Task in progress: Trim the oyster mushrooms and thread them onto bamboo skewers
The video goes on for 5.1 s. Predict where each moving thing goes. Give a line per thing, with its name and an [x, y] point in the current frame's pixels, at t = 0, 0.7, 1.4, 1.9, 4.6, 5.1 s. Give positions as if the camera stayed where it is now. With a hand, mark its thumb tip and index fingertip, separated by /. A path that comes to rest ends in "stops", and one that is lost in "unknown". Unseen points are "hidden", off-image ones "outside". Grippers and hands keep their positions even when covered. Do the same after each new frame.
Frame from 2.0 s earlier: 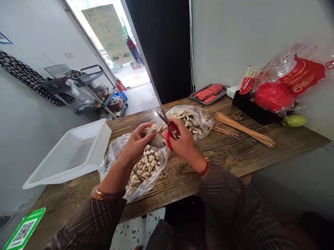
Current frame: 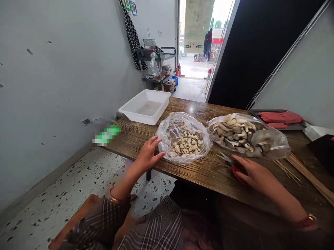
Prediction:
left hand: [164, 153]/[164, 141] [165, 140]/[159, 128] [167, 147]/[165, 134] [179, 145]/[178, 141] unknown
right hand: [235, 169]/[230, 158] [208, 150]/[208, 137] [197, 136]/[193, 136] [194, 145]/[191, 135] [172, 203]/[168, 200] [173, 203]/[169, 199]

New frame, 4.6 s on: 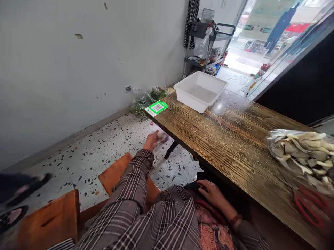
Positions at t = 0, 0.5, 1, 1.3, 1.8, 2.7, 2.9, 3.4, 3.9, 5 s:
plastic bag of oyster mushrooms: [305, 158] [305, 158] [305, 158] [305, 158] [305, 158] [308, 144] [301, 138] [297, 133] [301, 132] [301, 132]
white plastic tub: [200, 90] [200, 90] [200, 90] [203, 84] [225, 94] [216, 94] stops
large oyster mushroom: outside outside outside outside outside outside outside [321, 143] [312, 140] [288, 135]
right hand: [200, 189]/[195, 184] [201, 189]/[197, 184] [203, 189]/[198, 181] [204, 186]/[201, 178] [235, 202]/[225, 187] outside outside/[333, 152] outside outside outside

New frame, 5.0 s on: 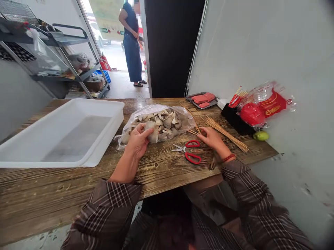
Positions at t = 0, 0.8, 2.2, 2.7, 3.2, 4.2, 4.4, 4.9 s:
large oyster mushroom: [151, 131] [146, 135] [148, 135] [148, 135] [149, 134] hidden hidden [150, 142]
bamboo skewer: hidden hidden hidden hidden [193, 124] [188, 128] [187, 133] [177, 137]
left hand: [156, 128]/[150, 126] [150, 133]/[147, 128] stops
right hand: [198, 135]/[198, 129] [189, 133]/[195, 118] [184, 123]/[186, 114] [188, 119]/[188, 119] [198, 127]/[197, 127] [197, 129]/[192, 130] [196, 134]/[191, 134] [177, 138]/[176, 139]

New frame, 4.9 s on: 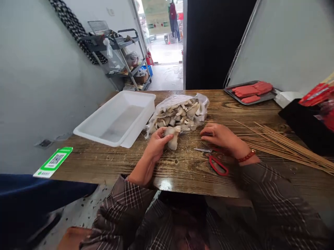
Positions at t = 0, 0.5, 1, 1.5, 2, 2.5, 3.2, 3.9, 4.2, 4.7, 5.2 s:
large oyster mushroom: [173, 136] [171, 140] [167, 135] [168, 135] [171, 137] [174, 140] [171, 142] [184, 140] [185, 137] [185, 136] [184, 139]
bamboo skewer: [204, 135] [199, 126] [192, 142] [191, 145] [191, 147] [192, 148] [192, 156] [200, 153] [202, 150] [203, 152] [199, 151]
left hand: [176, 136]/[172, 132] [175, 136]/[172, 134] [169, 132]/[169, 130] [170, 133]/[168, 128] [173, 136]/[170, 130] [176, 138]/[173, 135] [175, 137]/[172, 139] [175, 132]/[175, 131] [173, 119]/[172, 114] [169, 119]/[169, 119] [171, 125]/[166, 121]
right hand: [203, 137]/[202, 137] [198, 127]/[197, 128] [181, 142]/[174, 141] [182, 140]/[175, 137] [182, 139]/[175, 138] [178, 138]/[180, 140] [182, 146]/[179, 146] [189, 139]/[190, 143] [189, 136]/[190, 139] [189, 134]/[190, 139] [187, 137]/[188, 141]

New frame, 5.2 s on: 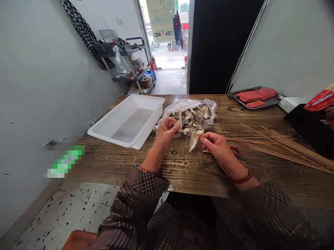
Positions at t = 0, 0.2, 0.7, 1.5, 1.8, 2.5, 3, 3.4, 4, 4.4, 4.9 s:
large oyster mushroom: [194, 140] [193, 141] [191, 144] [192, 143] [192, 143] [192, 143] [194, 141] [192, 143] [184, 139] [191, 145] [199, 136]
bamboo skewer: [210, 152] [210, 153] [207, 153] [207, 152] [208, 152] [209, 153] [209, 152] [209, 153] [200, 146] [203, 147] [215, 151]
small oyster mushroom: [179, 124] [181, 125] [184, 129] [191, 126] [190, 125] [191, 125] [195, 126] [196, 126] [189, 122] [196, 129] [206, 124]
left hand: [183, 126]/[177, 123] [185, 128]/[181, 123] [187, 130]/[187, 128] [188, 130]/[184, 123] [187, 129]/[184, 125] [186, 130]/[188, 132] [192, 133]/[192, 133] [196, 134]/[196, 132] [187, 126]/[185, 130] [194, 132]/[192, 135] [176, 123]/[178, 121]
right hand: [198, 137]/[198, 142] [198, 138]/[198, 142] [195, 142]/[195, 145] [196, 142]/[196, 146] [196, 141]/[197, 144] [197, 140]/[197, 144] [197, 137]/[198, 142] [197, 137]/[197, 142] [195, 142]/[192, 144] [197, 141]/[196, 146] [205, 135]/[205, 138]

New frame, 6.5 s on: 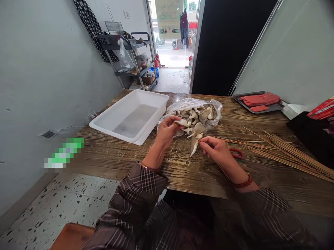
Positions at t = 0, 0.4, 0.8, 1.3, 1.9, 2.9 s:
pale oyster mushroom piece: [181, 123] [182, 124] [180, 125] [180, 126] [182, 126] [190, 133]
left hand: [182, 122]/[180, 120] [185, 124]/[181, 119] [186, 124]/[182, 124] [185, 124]/[181, 125] [189, 127]/[183, 130] [194, 131]/[191, 134]

